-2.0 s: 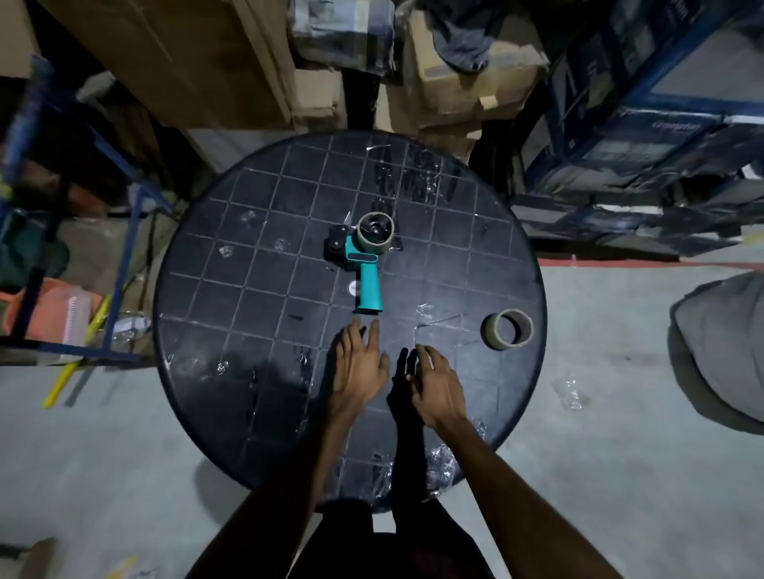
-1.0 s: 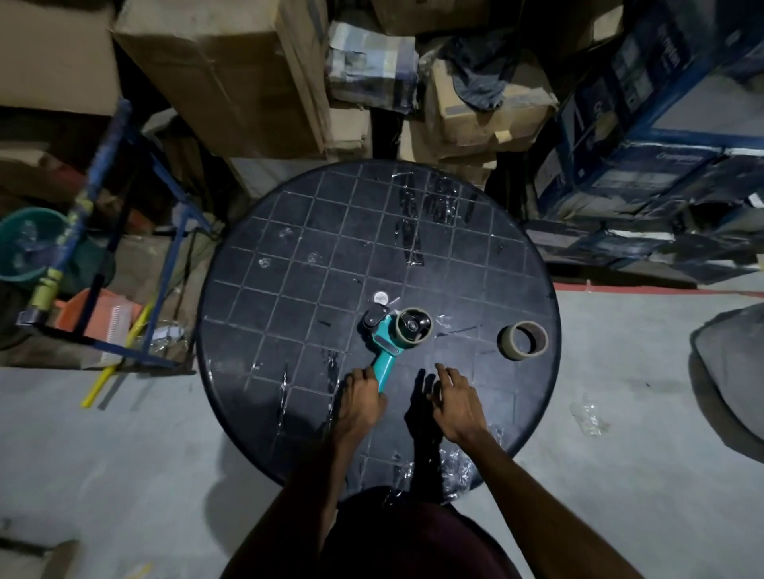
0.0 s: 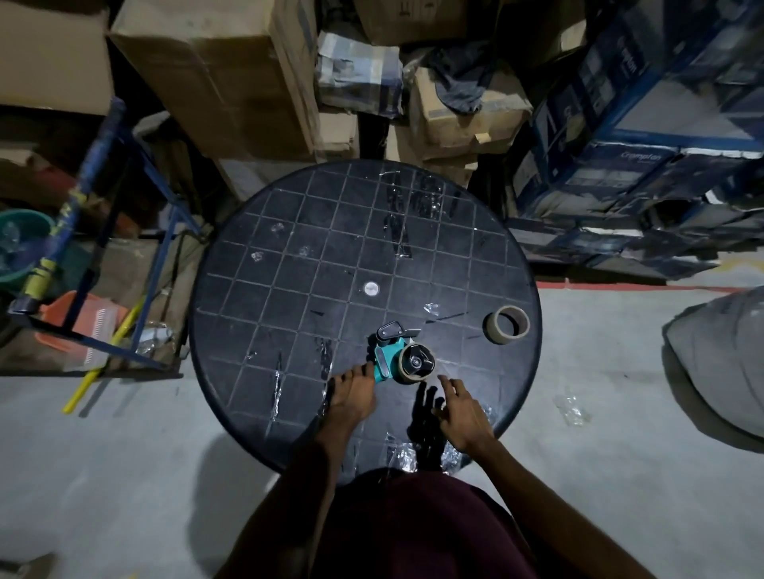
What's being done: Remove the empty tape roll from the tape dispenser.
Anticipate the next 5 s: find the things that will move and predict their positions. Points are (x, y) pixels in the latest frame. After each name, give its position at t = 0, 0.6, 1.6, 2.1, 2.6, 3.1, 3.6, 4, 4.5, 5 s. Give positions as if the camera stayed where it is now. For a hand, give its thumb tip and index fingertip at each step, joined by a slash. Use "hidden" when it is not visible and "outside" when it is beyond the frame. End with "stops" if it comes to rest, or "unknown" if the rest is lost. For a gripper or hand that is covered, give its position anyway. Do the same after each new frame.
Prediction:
teal tape dispenser: (390, 357) (397, 358) (380, 303) (405, 312) (415, 323) (415, 334) (381, 281) (381, 270) (386, 316) (373, 335)
empty cardboard tape roll: (414, 363) (408, 331) (414, 291) (388, 267) (397, 276) (416, 282) (429, 276) (432, 274) (423, 314) (403, 338)
left hand: (368, 394)/(366, 366) (390, 375)/(387, 376) (389, 327)/(375, 330) (415, 349)/(402, 349) (413, 357)/(410, 361) (408, 353)/(419, 348) (374, 307)/(362, 307) (378, 310)/(353, 296) (380, 345)/(372, 326) (368, 359)/(362, 343)
right hand: (437, 415)/(442, 376) (423, 348)/(433, 322) (405, 328)/(433, 261) (412, 256)/(410, 237) (441, 231)/(425, 219) (441, 271)/(425, 264) (430, 318)/(460, 266) (433, 289)/(453, 254) (423, 316)/(424, 317) (409, 335)/(415, 350)

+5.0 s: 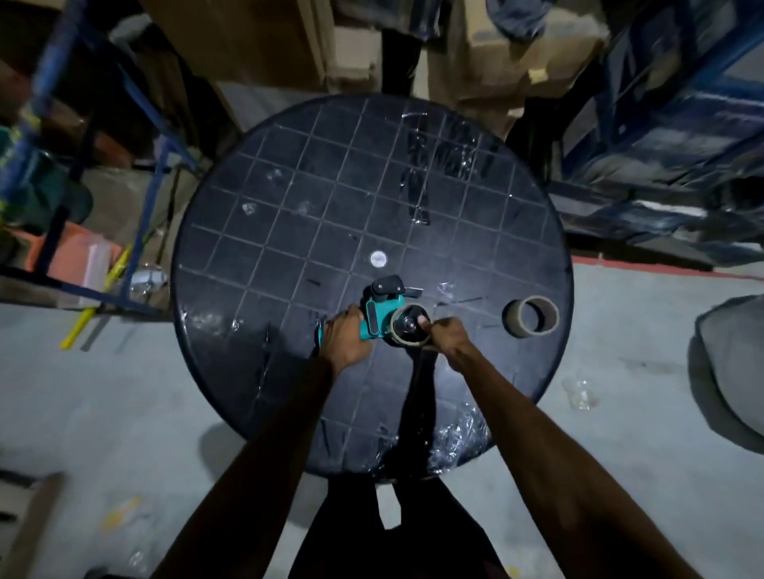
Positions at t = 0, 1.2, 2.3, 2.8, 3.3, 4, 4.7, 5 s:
left hand: (366, 344)/(361, 324) (414, 323)/(404, 313) (405, 325)/(398, 315) (404, 321)/(399, 317) (404, 318)/(399, 309) (403, 322)/(401, 324) (407, 326)/(398, 322) (403, 324)/(394, 320)
right hand: (417, 320)/(422, 337) (410, 320)/(427, 325) (412, 321)/(427, 317) (424, 323)/(424, 315) (422, 323)/(430, 319) (422, 321)/(422, 314) stops

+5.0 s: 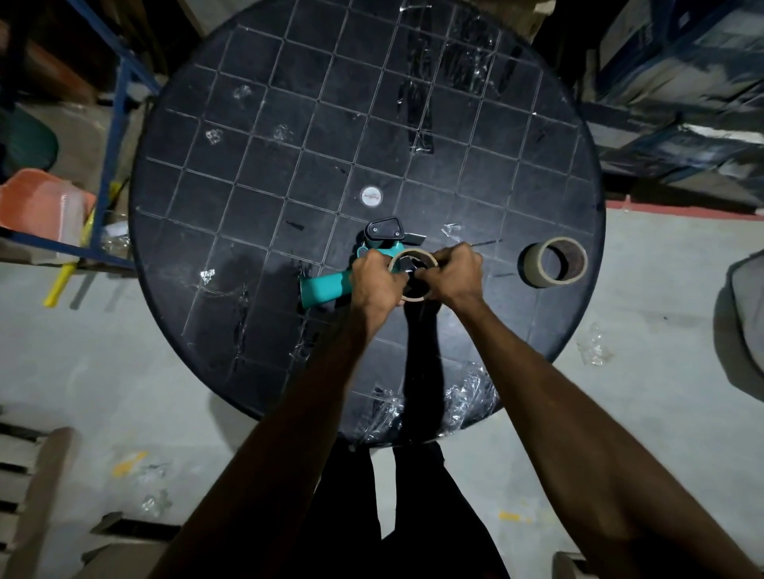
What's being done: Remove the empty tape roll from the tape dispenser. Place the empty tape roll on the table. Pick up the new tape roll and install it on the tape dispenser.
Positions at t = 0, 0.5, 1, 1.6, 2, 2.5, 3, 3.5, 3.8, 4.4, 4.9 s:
empty cardboard tape roll: (413, 275) (422, 263) (415, 129) (262, 79) (177, 243) (179, 272) (188, 265) stops
clear tape roll: (555, 263) (555, 263) (555, 263) (555, 263) (555, 263) (555, 263) (555, 263) (555, 263) (555, 263) (561, 267) (728, 76)
left hand: (399, 273)/(390, 269) (408, 260)/(402, 255) (361, 158)/(361, 106) (211, 130)/(150, 61) (106, 247)/(111, 222) (140, 269)/(163, 286) (186, 314)/(183, 301) (342, 293)/(349, 294) (467, 313)/(473, 306) (542, 283)/(561, 229) (661, 147)/(732, 68)
right hand: (417, 273)/(424, 263) (430, 261)/(428, 263) (440, 190)/(454, 82) (317, 147)/(330, 2) (180, 231)/(197, 227) (179, 271)/(183, 257) (215, 276)/(226, 259) (365, 304)/(364, 288) (525, 330)/(526, 319) (575, 293)/(581, 263) (760, 150)/outside

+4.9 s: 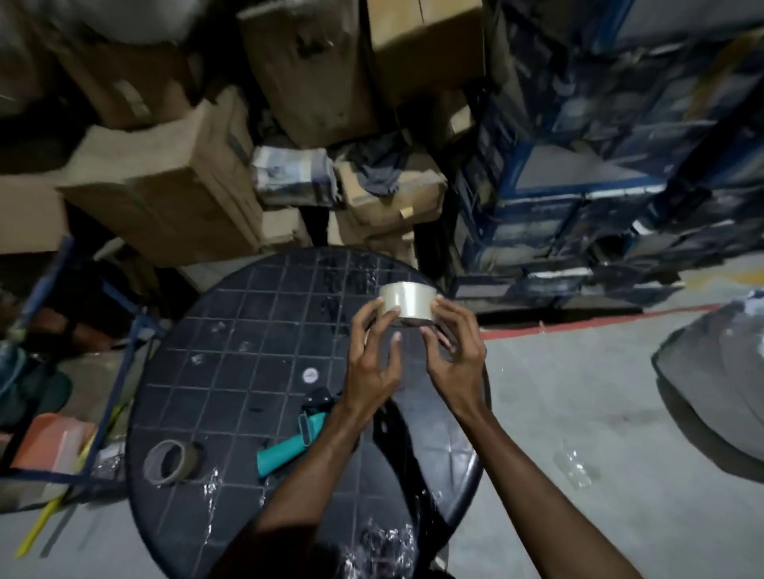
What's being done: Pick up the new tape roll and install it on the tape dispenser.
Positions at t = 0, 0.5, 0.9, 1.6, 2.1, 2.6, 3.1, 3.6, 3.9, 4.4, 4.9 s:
clear tape roll: (408, 303) (322, 296) (318, 303) (323, 314) (328, 309) (329, 286) (317, 337) (322, 405) (319, 426) (330, 416) (338, 430)
left hand: (393, 335)/(393, 307) (305, 336)/(301, 332) (277, 307)/(275, 305) (310, 325)/(316, 309) (293, 317)/(321, 333) (285, 294)/(299, 294) (298, 335)/(295, 318) (293, 389)/(310, 380) (286, 420)/(300, 406) (327, 447)/(310, 391) (332, 454)/(317, 401)
right hand: (428, 329)/(435, 308) (368, 322)/(346, 307) (359, 330)/(343, 300) (319, 347)/(295, 294) (312, 309)/(335, 267) (337, 281)/(349, 277) (313, 344)/(337, 316) (330, 392)/(332, 391) (334, 413)/(340, 421) (348, 418)/(344, 426) (353, 423)/(353, 435)

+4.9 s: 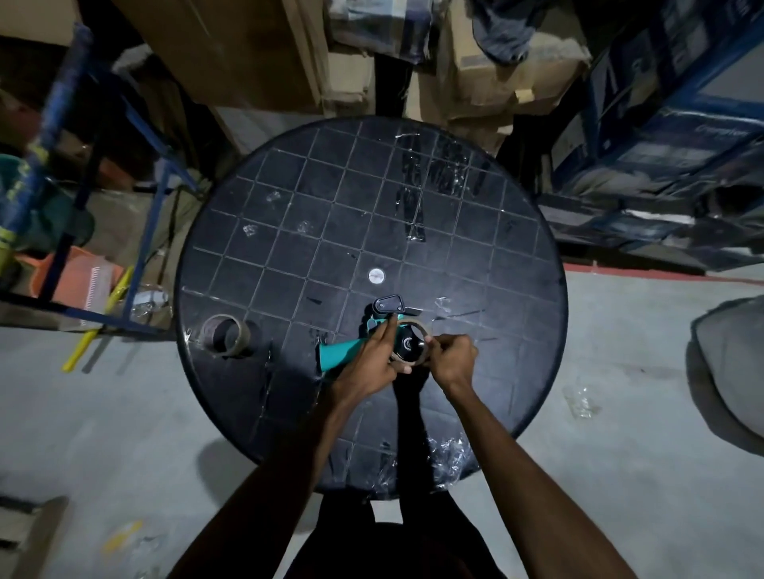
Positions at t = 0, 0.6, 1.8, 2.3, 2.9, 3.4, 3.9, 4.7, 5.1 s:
left hand: (407, 369)/(395, 310) (406, 366)/(404, 314) (402, 373)/(401, 315) (390, 360)/(403, 314) (402, 359)/(406, 317) (401, 362)/(406, 317) (396, 364)/(414, 313) (388, 362)/(387, 292) (369, 374)/(380, 303)
right hand: (427, 339)/(425, 351) (434, 339)/(430, 349) (425, 356)/(436, 342) (415, 369)/(429, 333) (425, 360)/(428, 319) (428, 356)/(425, 322) (430, 341)/(424, 334) (418, 370)/(427, 323) (411, 375)/(401, 318)

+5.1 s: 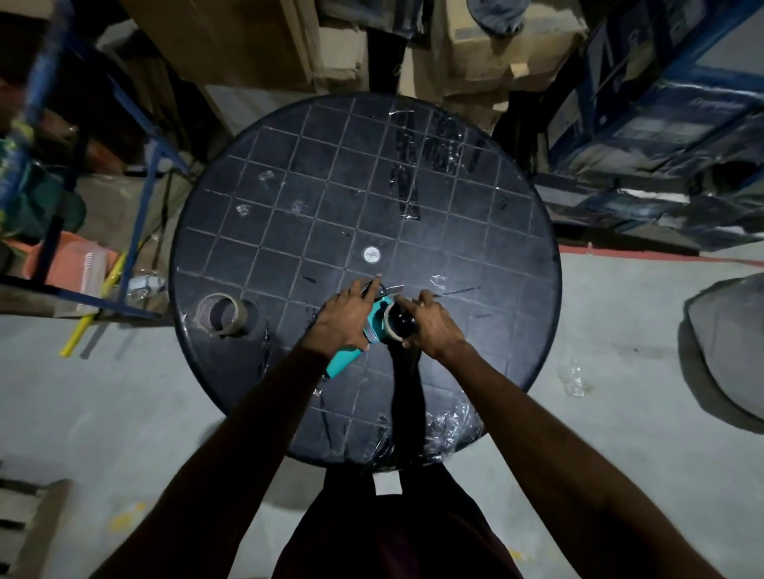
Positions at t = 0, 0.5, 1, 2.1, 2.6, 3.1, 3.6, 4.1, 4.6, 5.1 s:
teal tape dispenser: (371, 325) (373, 297) (372, 288) (371, 289) (371, 289) (373, 290) (373, 288) (372, 285) (370, 285) (385, 268)
clear tape roll: (401, 321) (399, 296) (396, 284) (396, 287) (394, 287) (392, 288) (392, 287) (393, 284) (397, 287) (425, 240)
left hand: (366, 350)/(377, 280) (364, 326)/(376, 259) (362, 315)/(371, 246) (362, 318)/(370, 248) (362, 316)/(370, 247) (361, 313)/(370, 247) (361, 312)/(369, 247) (362, 312)/(370, 244) (366, 312)/(360, 251) (401, 292)/(379, 254)
right hand: (408, 349)/(398, 294) (398, 324)/(403, 271) (397, 312)/(398, 264) (395, 311)/(398, 268) (399, 306)/(388, 262) (403, 309)/(387, 268) (405, 308)/(385, 262) (399, 310)/(391, 263) (398, 325)/(408, 281) (400, 280)/(420, 243)

